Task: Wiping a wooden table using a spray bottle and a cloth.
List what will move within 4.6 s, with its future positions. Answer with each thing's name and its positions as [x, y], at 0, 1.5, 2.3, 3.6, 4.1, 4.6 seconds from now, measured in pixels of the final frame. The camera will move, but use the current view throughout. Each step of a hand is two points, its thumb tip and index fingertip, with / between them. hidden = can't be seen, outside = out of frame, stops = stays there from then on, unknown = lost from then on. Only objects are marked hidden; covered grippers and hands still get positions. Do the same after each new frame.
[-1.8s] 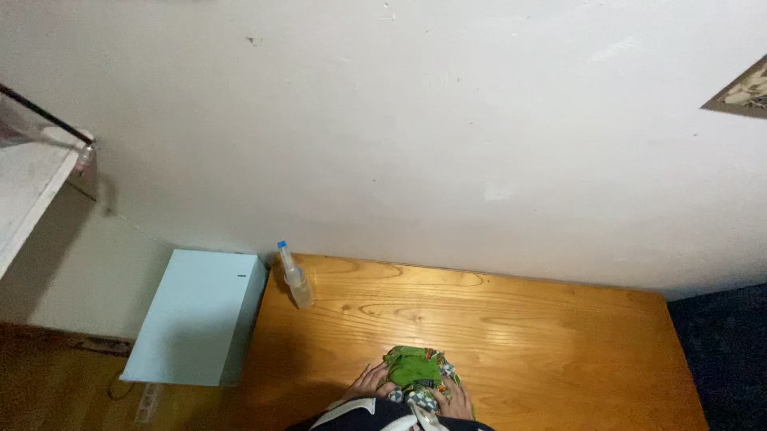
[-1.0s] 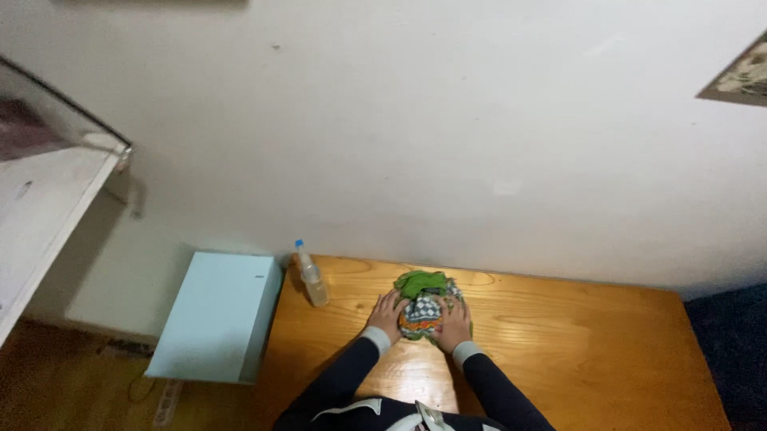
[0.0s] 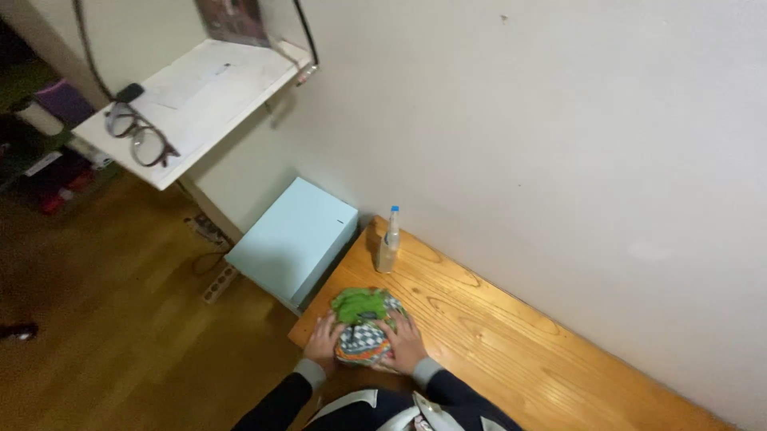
green patterned cloth: [364, 324] [425, 306] [573, 395] [492, 321] [531, 360] [567, 375]
left hand: [338, 339]/[343, 320] [373, 314]/[377, 299] [372, 316]/[376, 300] [335, 284]/[331, 266] [332, 283]/[323, 265] [328, 278]/[313, 273]
right hand: [375, 362]/[376, 320] [431, 340]/[445, 306] [566, 413]/[600, 404] [473, 325]/[511, 308] [521, 376]/[545, 357] [545, 391]/[603, 400]

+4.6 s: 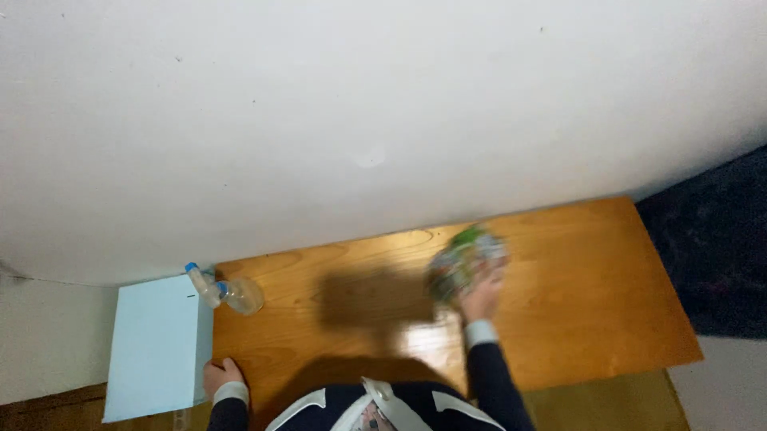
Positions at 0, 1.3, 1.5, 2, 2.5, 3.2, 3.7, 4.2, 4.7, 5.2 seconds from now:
green patterned cloth: [464, 262] [632, 305] [569, 298] [298, 337] [332, 340] [257, 379] [232, 343] [263, 285] [300, 312] [252, 355]
clear spray bottle with blue nozzle: [228, 291] [228, 291] [228, 291] [228, 291] [228, 291] [228, 291] [225, 276] [394, 294] [428, 295] [394, 352]
left hand: [226, 357]/[211, 364] [225, 356]/[217, 361] [226, 349]/[220, 359] [219, 350]/[199, 353] [336, 347]/[319, 299] [282, 391]/[248, 375] [245, 364]/[202, 346] [270, 305]/[237, 279] [303, 337]/[277, 304] [260, 375]/[233, 343]
right hand: [458, 289]/[499, 260] [607, 313]/[660, 313] [546, 304]/[589, 299] [315, 360]/[295, 328] [341, 348]/[324, 317] [265, 380]/[244, 380] [202, 296]/[197, 258] [370, 298]/[369, 280] [406, 289]/[407, 278] [374, 365]/[376, 343]

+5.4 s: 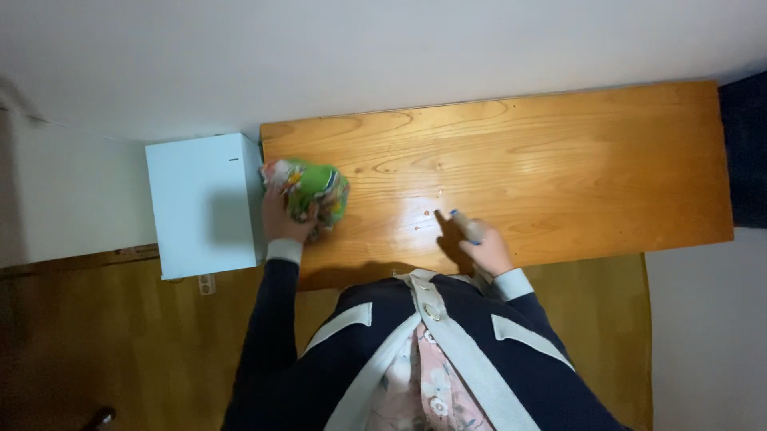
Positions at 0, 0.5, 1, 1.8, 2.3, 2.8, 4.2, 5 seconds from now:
green patterned cloth: [309, 194] [507, 240] [324, 143] [416, 226] [464, 235] [298, 247] [436, 172] [531, 160]
clear spray bottle with blue nozzle: [475, 242] [539, 283] [501, 225] [501, 213] [547, 237] [442, 199] [557, 231] [456, 202]
left hand: [319, 209]/[287, 184] [486, 264]/[506, 222] [326, 161]/[293, 140] [409, 251]/[408, 210] [441, 255]/[454, 219] [301, 261]/[272, 240] [430, 198]/[415, 144] [452, 238]/[457, 194]
right hand: [459, 247]/[462, 227] [533, 272]/[547, 246] [490, 219]/[494, 197] [490, 206]/[489, 175] [543, 228]/[555, 199] [433, 199]/[425, 177] [555, 220]/[567, 205] [437, 211]/[456, 181]

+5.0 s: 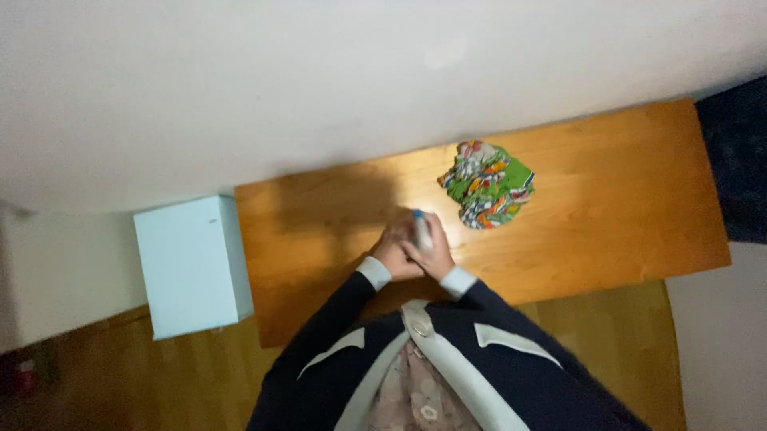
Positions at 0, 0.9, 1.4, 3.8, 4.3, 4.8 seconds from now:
green patterned cloth: [487, 184] [454, 222] [426, 213] [586, 193] [741, 102] [629, 116]
clear spray bottle with blue nozzle: [416, 236] [255, 236] [257, 230] [273, 216] stops
left hand: [427, 269]/[426, 224] [287, 248]/[250, 223] [291, 243]/[255, 237] unknown
right hand: [402, 245]/[419, 213] [450, 239]/[462, 219] [427, 227]/[440, 222] [558, 213]/[584, 204] [720, 106]/outside [618, 131]/[651, 123]

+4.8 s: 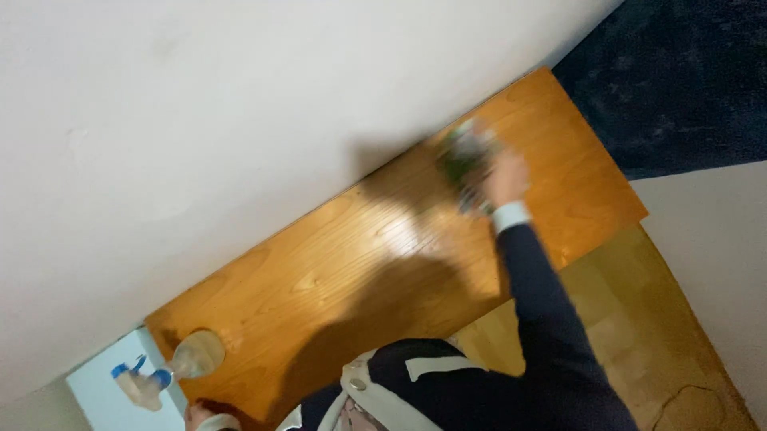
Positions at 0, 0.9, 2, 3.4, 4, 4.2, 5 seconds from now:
green patterned cloth: [470, 163] [393, 230] [297, 282] [182, 405] [266, 426] [254, 391] [297, 380]
clear spray bottle with blue nozzle: [176, 368] [176, 368] [176, 368] [252, 345] [341, 361] [343, 371] [164, 407]
left hand: [195, 412]/[187, 405] [187, 413]/[185, 403] [187, 420]/[164, 429] [204, 411]/[162, 395] outside/[251, 419] [272, 404]/[239, 376] [286, 378]/[254, 354]
right hand: [472, 173]/[498, 157] [402, 232]/[408, 222] [295, 291]/[302, 268] [197, 400]/[176, 378] [297, 384]/[299, 359] [300, 393]/[301, 367] outside/[110, 425]

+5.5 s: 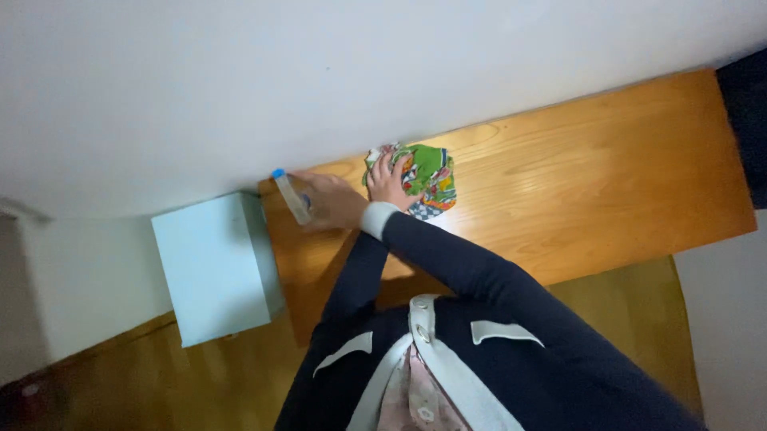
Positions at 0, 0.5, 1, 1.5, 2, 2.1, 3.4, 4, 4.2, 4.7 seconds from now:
green patterned cloth: [416, 180] [450, 266] [511, 149] [548, 243] [596, 199] [581, 220] [754, 75] outside outside outside
left hand: [425, 196]/[407, 158] [447, 267]/[466, 256] [501, 175]/[519, 131] [541, 272]/[564, 233] [594, 221]/[617, 178] [579, 242]/[603, 203] [570, 158]/[576, 131] stops
right hand: [305, 225]/[296, 174] [466, 292]/[469, 258] [527, 150]/[538, 128] [570, 248]/[578, 234] [615, 208]/[633, 188] [588, 236]/[618, 213] [730, 78]/outside [743, 207]/outside outside [762, 199]/outside

